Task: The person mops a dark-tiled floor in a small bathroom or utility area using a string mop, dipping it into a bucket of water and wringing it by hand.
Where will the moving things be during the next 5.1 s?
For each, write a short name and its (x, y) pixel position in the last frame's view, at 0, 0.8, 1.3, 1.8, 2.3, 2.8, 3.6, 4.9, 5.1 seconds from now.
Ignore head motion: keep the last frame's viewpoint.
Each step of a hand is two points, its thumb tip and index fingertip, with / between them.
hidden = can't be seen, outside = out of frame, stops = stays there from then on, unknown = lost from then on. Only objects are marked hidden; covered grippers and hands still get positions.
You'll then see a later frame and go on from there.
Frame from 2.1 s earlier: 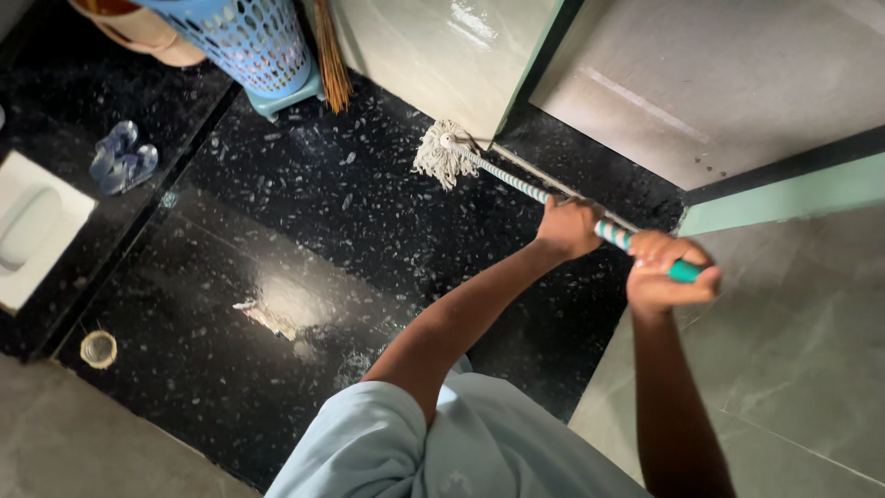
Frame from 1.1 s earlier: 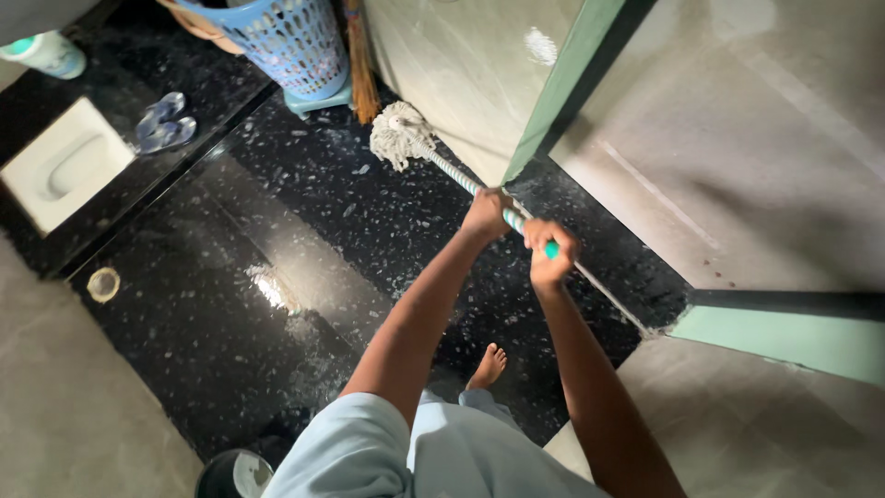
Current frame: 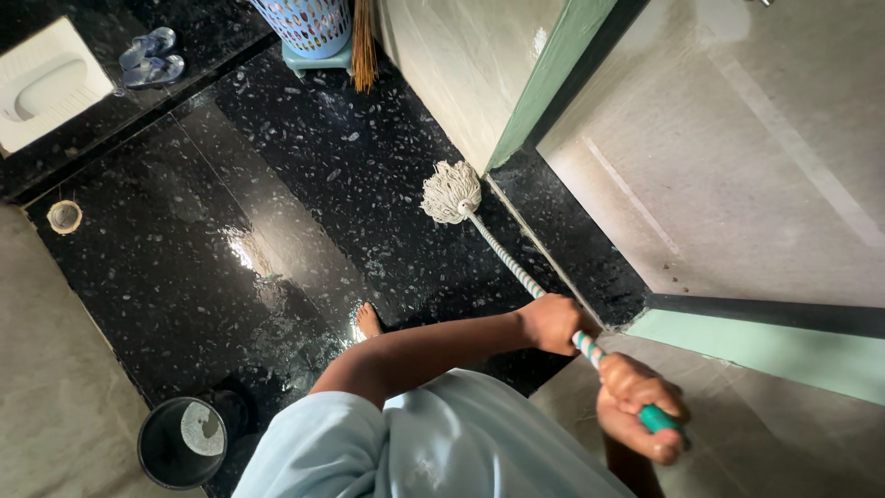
white string mop with striped handle: (512, 264) (449, 196) (496, 271) (541, 364) (484, 274) (463, 237) (527, 326) (515, 345) (513, 347)
left hand: (581, 348)/(591, 339) (529, 218)/(517, 191) (573, 311)/(561, 297) (619, 416)/(604, 412) (553, 320)/(549, 316) (534, 283)/(521, 279) (614, 379)/(601, 374) (609, 434)/(593, 416) (599, 425)/(586, 414)
right hand: (681, 440)/(636, 408) (552, 205)/(540, 215) (582, 351)/(587, 351) outside/(655, 491) (576, 386)/(571, 370) (545, 313)/(546, 318) (655, 459)/(652, 450) outside outside

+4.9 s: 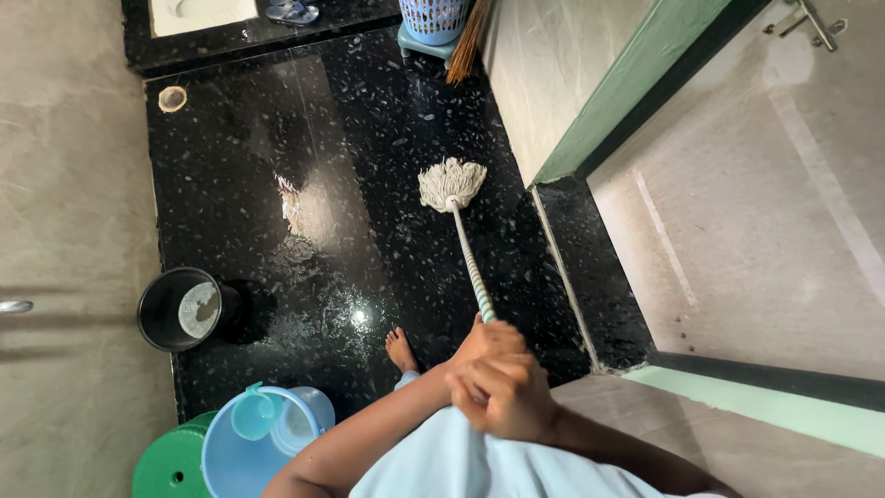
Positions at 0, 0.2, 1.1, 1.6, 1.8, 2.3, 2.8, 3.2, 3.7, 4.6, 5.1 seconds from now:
white string mop with striped handle: (467, 252) (464, 249) (453, 154) (475, 263) (472, 260) (465, 239) (444, 140) (438, 173) (432, 248) (418, 249) (389, 163)
left hand: (520, 375)/(514, 361) (514, 359)/(508, 354) (509, 245)/(508, 241) (559, 375)/(551, 370) (554, 359)/(542, 361) (542, 316)/(538, 316) (500, 196)/(498, 190) (517, 231)/(504, 236) (567, 282)/(561, 274) (513, 307)/(500, 296) (454, 218)/(449, 215)
right hand: (452, 384)/(477, 393) (437, 365)/(461, 379) (465, 227)/(473, 237) (512, 370)/(521, 381) (498, 350)/(510, 359) (502, 299)/(507, 295) (469, 167)/(476, 179) (482, 212)/(484, 217) (533, 237)/(541, 249) (472, 299)/(479, 299) (418, 220)/(427, 225)

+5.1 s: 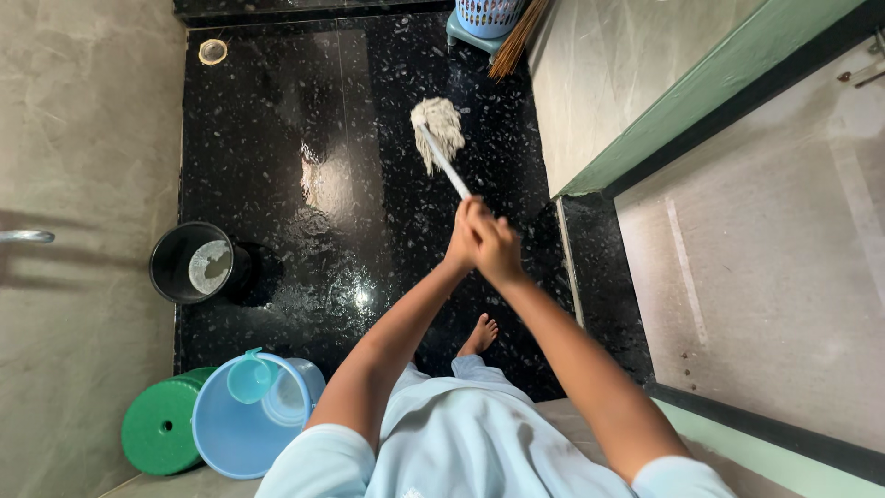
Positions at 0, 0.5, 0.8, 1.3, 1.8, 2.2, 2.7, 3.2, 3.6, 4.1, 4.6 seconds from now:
white string mop with striped handle: (442, 159) (453, 159) (458, 213) (445, 226) (428, 127) (434, 144) (449, 225) (445, 173) (448, 152) (455, 226) (447, 218)
left hand: (495, 224)/(490, 221) (517, 244)/(500, 242) (531, 329)/(530, 320) (510, 314)/(498, 313) (473, 185)/(465, 187) (489, 227)/(472, 223) (513, 320)/(498, 317) (492, 260)/(483, 259) (480, 239)/(475, 230) (506, 319)/(496, 322) (486, 285)/(488, 291)
right hand: (462, 220)/(469, 226) (463, 240)/(472, 243) (492, 340)/(508, 349) (460, 331)/(482, 342) (422, 183)/(435, 187) (429, 217)/(438, 220) (443, 326)/(466, 332) (445, 266)/(460, 272) (437, 227)/(443, 229) (457, 335)/(478, 346) (441, 304)/(460, 314)

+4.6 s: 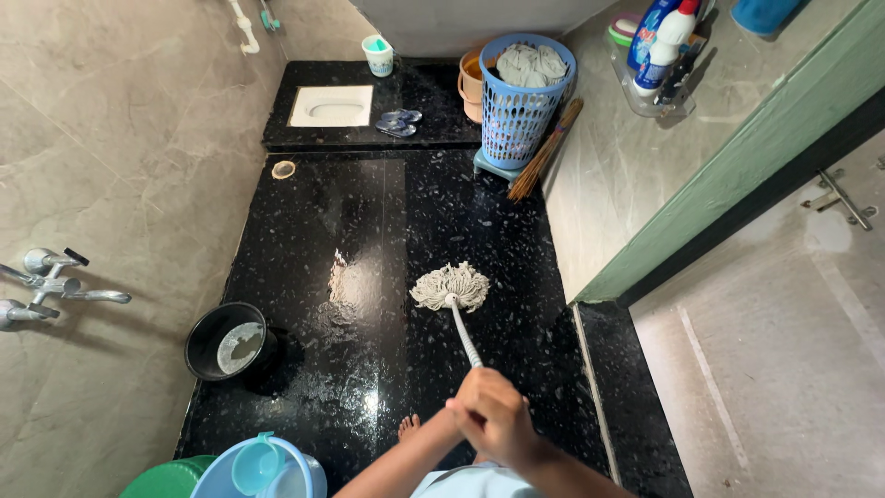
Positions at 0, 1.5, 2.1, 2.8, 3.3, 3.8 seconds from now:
white string mop with striped handle: (460, 326) (448, 323) (445, 270) (445, 304) (443, 319) (443, 302)
left hand: (494, 396)/(497, 403) (486, 356)/(486, 370) (485, 321)/(481, 320) (495, 351)/(488, 337) (507, 341)/(498, 327) (511, 315)/(505, 304)
right hand: (450, 404)/(468, 416) (452, 371)/(466, 379) (442, 325)/(453, 330) (442, 324)/(457, 336) (452, 304)/(464, 320) (464, 289)/(475, 304)

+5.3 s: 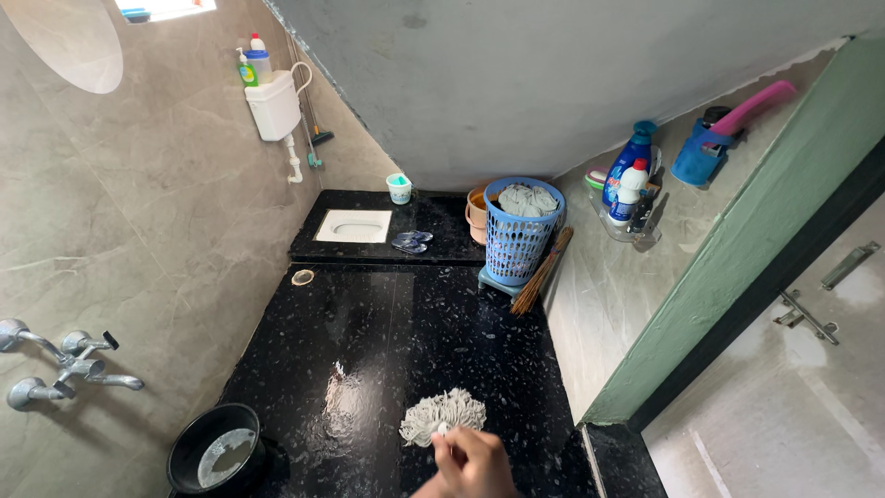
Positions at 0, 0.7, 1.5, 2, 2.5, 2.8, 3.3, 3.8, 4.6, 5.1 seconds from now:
white string mop with striped handle: (444, 427) (449, 352) (449, 417) (452, 375) (455, 354) (459, 379) (465, 419) (451, 389) (457, 392) (454, 453)
left hand: (483, 448)/(477, 450) (489, 394)/(477, 397) (503, 431)/(497, 418) (497, 413)/(496, 403) (493, 422)/(483, 421) (500, 478)/(494, 479) outside (487, 488)/(476, 489) (508, 497)/outside outside
right hand: (437, 438)/(451, 457) (445, 379)/(453, 391) (450, 417)/(460, 436) (448, 401)/(457, 413) (448, 411)/(456, 418) (454, 478)/(463, 484) outside (437, 492)/outside outside outside

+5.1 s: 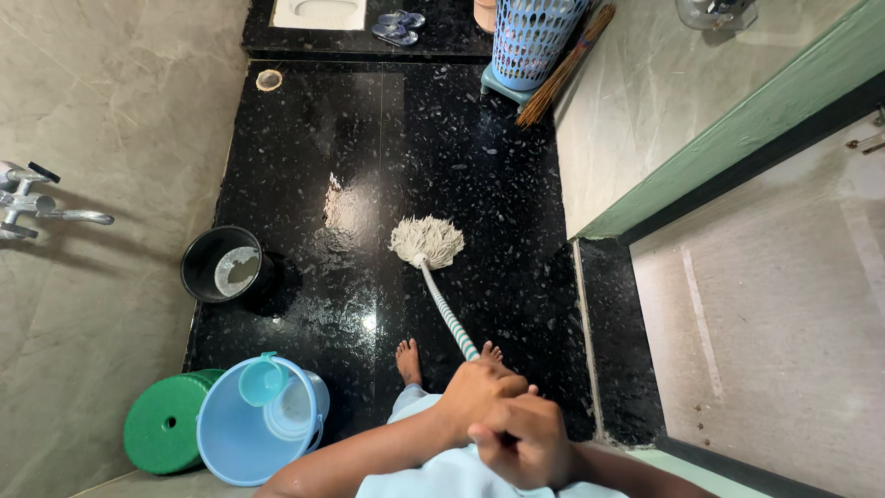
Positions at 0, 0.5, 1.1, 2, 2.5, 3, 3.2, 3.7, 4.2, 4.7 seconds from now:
white string mop with striped handle: (440, 302) (425, 280) (393, 187) (391, 306) (374, 238) (374, 192) (376, 227) (392, 291) (389, 271) (379, 182)
left hand: (530, 391)/(505, 401) (515, 363)/(494, 367) (457, 260)/(444, 255) (461, 389)/(432, 404) (432, 314)/(420, 314) (422, 259)/(413, 254) (438, 307)/(414, 310) (429, 413)/(429, 385) (385, 320)/(405, 342) (398, 207)/(413, 222)
right hand: (476, 427)/(490, 435) (470, 374)/(482, 385) (410, 247)/(418, 252) (391, 460)/(397, 459) (385, 342)/(396, 345) (385, 261)/(396, 270) (378, 333)/(394, 340) (418, 432)/(405, 438) (396, 399)/(405, 387) (402, 255)/(402, 256)

